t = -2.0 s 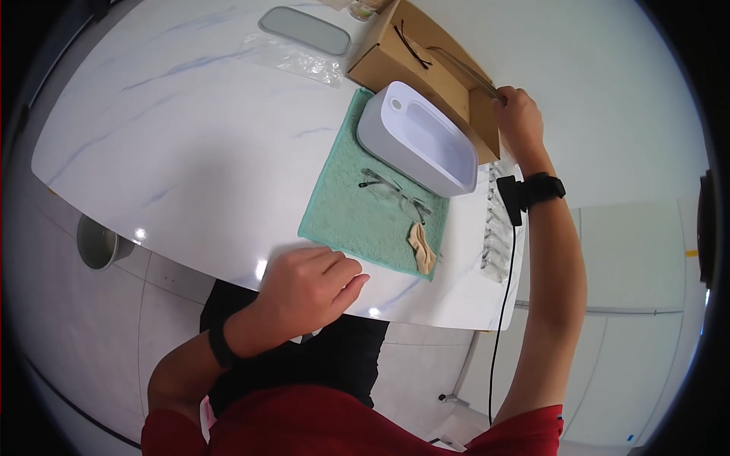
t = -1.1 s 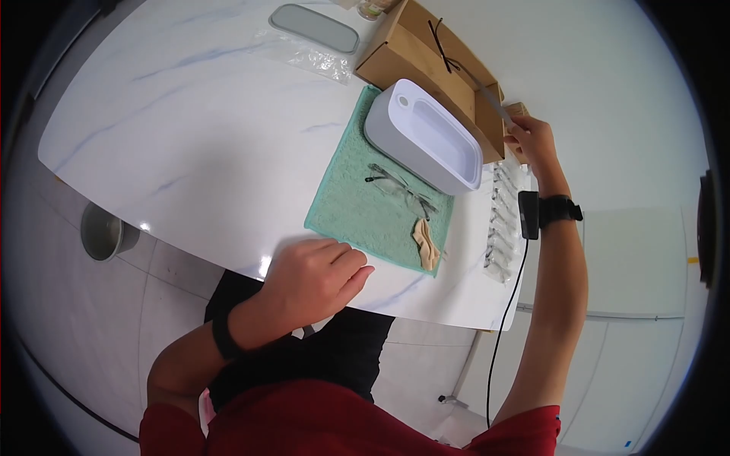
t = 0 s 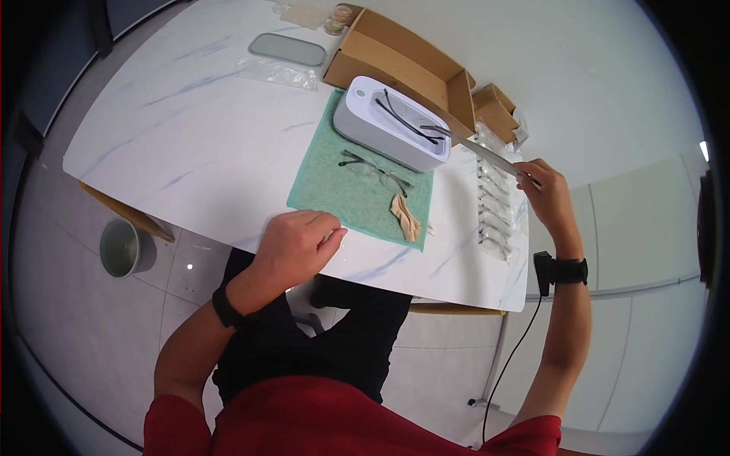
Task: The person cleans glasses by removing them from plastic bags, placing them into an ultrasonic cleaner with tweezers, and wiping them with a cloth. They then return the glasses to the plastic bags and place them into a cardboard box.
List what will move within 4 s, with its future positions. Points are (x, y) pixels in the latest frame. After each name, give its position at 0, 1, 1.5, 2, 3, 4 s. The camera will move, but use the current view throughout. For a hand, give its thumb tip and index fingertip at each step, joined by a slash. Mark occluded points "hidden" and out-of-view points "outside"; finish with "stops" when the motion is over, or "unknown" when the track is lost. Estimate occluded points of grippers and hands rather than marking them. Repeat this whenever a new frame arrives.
long metal tweezers: (481, 152) (480, 158) (485, 156) (483, 168) (517, 163) (460, 198)
left hand: (340, 232)/(330, 234) (339, 232)/(334, 233) (341, 234)/(331, 235) (341, 235)/(333, 236) (341, 235)/(331, 237) (334, 122)/(363, 93)
right hand: (522, 177)/(519, 167) (522, 191)/(521, 173) (523, 196)/(524, 180) (520, 200)/(521, 188) (537, 201)/(542, 187) (478, 215)/(478, 213)

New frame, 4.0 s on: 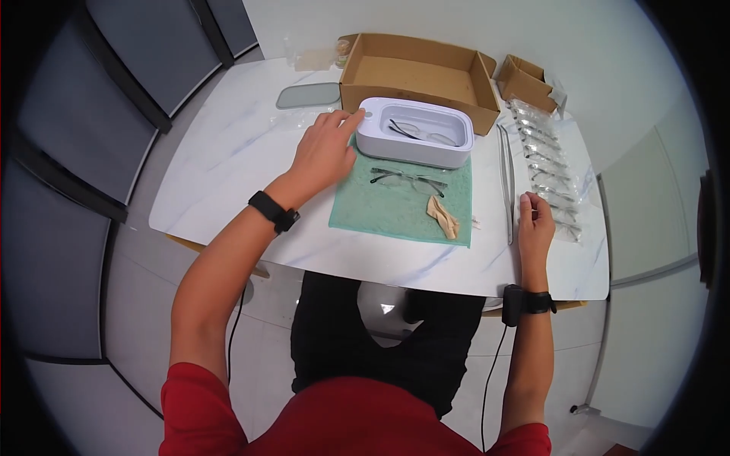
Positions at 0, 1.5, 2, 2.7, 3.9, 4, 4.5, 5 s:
black-framed glasses: (408, 182) (411, 182) (421, 189) (421, 191) (409, 194) (412, 197) (432, 221) (458, 236)
small beige wiping cloth: (443, 217) (440, 211) (393, 208) (427, 206) (433, 205) (436, 212) stops
left hand: (346, 148)/(361, 116) (378, 180)/(378, 171) (391, 206)/(391, 209) (390, 215)/(397, 217) (375, 214)/(382, 212) (374, 218)/(380, 215) (397, 229)/(401, 228) (442, 245)/(448, 236)
right hand: (524, 197)/(527, 195) (463, 228)/(466, 216) (425, 227)/(420, 213) (435, 230)/(439, 214) (448, 218)/(451, 207) (459, 211)/(463, 197) (474, 239)/(481, 226) (490, 249)/(490, 243)

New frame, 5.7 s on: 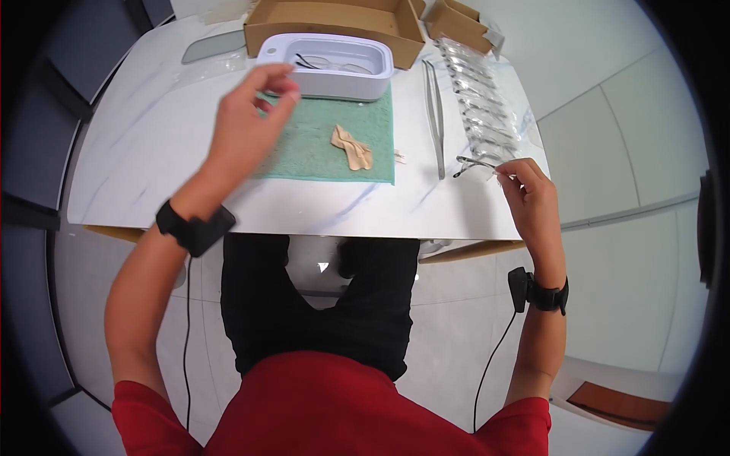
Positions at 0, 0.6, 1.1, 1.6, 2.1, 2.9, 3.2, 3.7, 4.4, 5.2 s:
black-framed glasses: (481, 166) (477, 170) (474, 170) (345, 145) (243, 141) (239, 158) (245, 158) (262, 173) (216, 149) (289, 164)
clear plastic bag: (212, 71) (212, 71) (195, 74) (197, 99) (204, 118) (205, 120) (195, 127) (202, 130) (213, 144) (285, 168)
left hand: (293, 99)/(294, 72) (248, 112)/(246, 102) (235, 77)/(244, 61) (204, 117)/(205, 114) (209, 151)/(208, 131) (220, 149)/(221, 146) (230, 156)/(230, 150) (238, 160)/(238, 154) (245, 173)/(247, 164) (241, 161)/(249, 152)
right hand: (503, 177)/(505, 172) (498, 178)/(498, 175) (498, 183)/(500, 181) (381, 157)/(380, 150) (262, 149)/(262, 145) (262, 174)/(258, 170) (256, 171)/(259, 166) (280, 192)/(288, 181) (267, 170)/(274, 160) (335, 156)/(333, 148)

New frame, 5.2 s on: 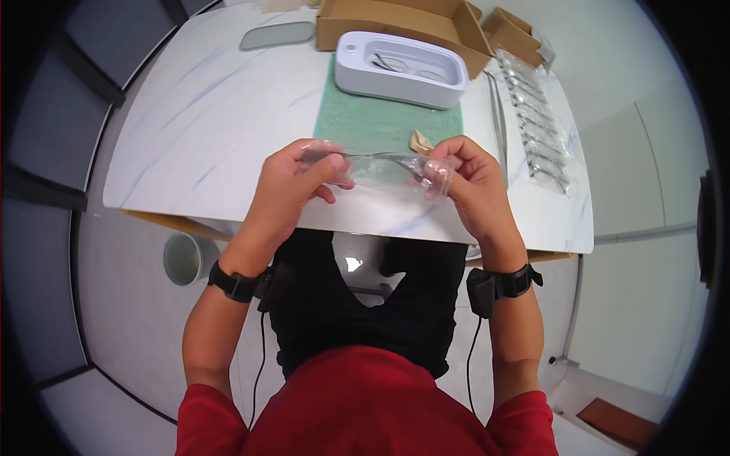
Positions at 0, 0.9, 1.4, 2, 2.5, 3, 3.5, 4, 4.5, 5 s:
long metal tweezers: (500, 123) (500, 123) (500, 123) (500, 123) (500, 123) (500, 123) (500, 123) (500, 123) (513, 128) (495, 95)
black-framed glasses: (382, 166) (560, 199) (553, 197) stops
clear plastic bag: (378, 170) (563, 202) (556, 200) stops
left hand: (335, 158)/(338, 149) (448, 213)/(451, 193) (438, 218)/(442, 201) (433, 216)/(434, 199) (399, 208)/(412, 179) (369, 208)/(371, 174) (362, 205)/(361, 174) (360, 207)/(356, 181) (359, 206)/(354, 186) (360, 207)/(355, 191)
right hand: (433, 164)/(428, 156) (579, 203)/(583, 194) (573, 204)/(583, 187) (580, 198)/(600, 184) (546, 212)/(545, 181) (498, 181)/(496, 157) (449, 150)/(449, 127) (467, 144)/(468, 124) (512, 141)/(518, 134) (552, 136)/(545, 112)

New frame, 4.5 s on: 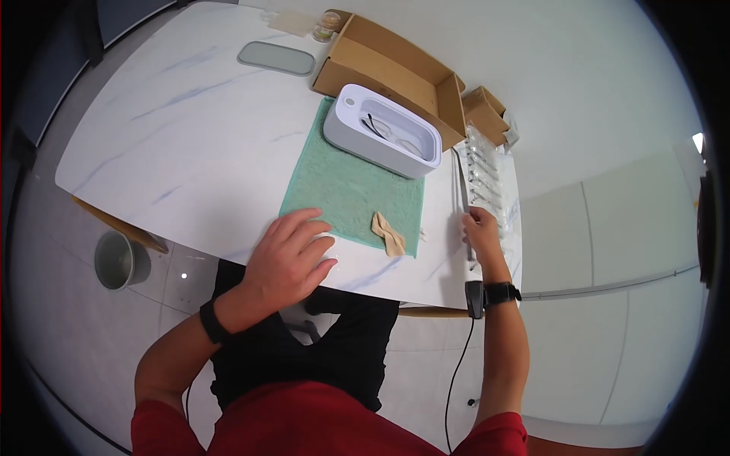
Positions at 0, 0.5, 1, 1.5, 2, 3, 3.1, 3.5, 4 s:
long metal tweezers: (465, 202) (465, 180) (453, 168) (443, 158) (464, 148) (423, 188) (426, 192) (431, 213) (430, 225)
black-framed glasses: (391, 136) (391, 136) (391, 136) (392, 135) (406, 115) (353, 140) (362, 147) (379, 167) (379, 172)
right hand: (463, 215)/(469, 208) (506, 224)/(506, 204) (493, 204)/(491, 185) (485, 191)/(481, 175) (504, 194)/(502, 178) (456, 235)/(454, 218) (456, 241)/(454, 225) (455, 259)/(453, 245) (454, 266)/(453, 256)

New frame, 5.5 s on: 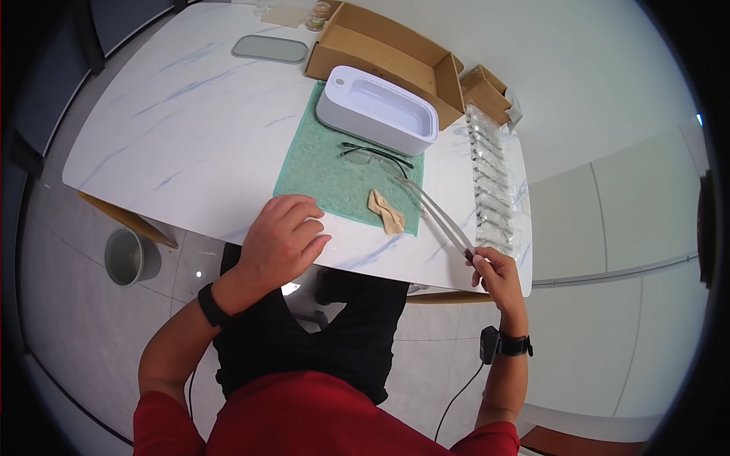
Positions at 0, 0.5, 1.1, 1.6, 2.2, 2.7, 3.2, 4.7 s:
long metal tweezers: (440, 218) (495, 194) (461, 190) (460, 184) (454, 191) stops
right hand: (476, 257)/(469, 255) (501, 244)/(496, 230) (468, 227)/(469, 205) (465, 216)/(470, 197) (458, 217)/(465, 202) stops

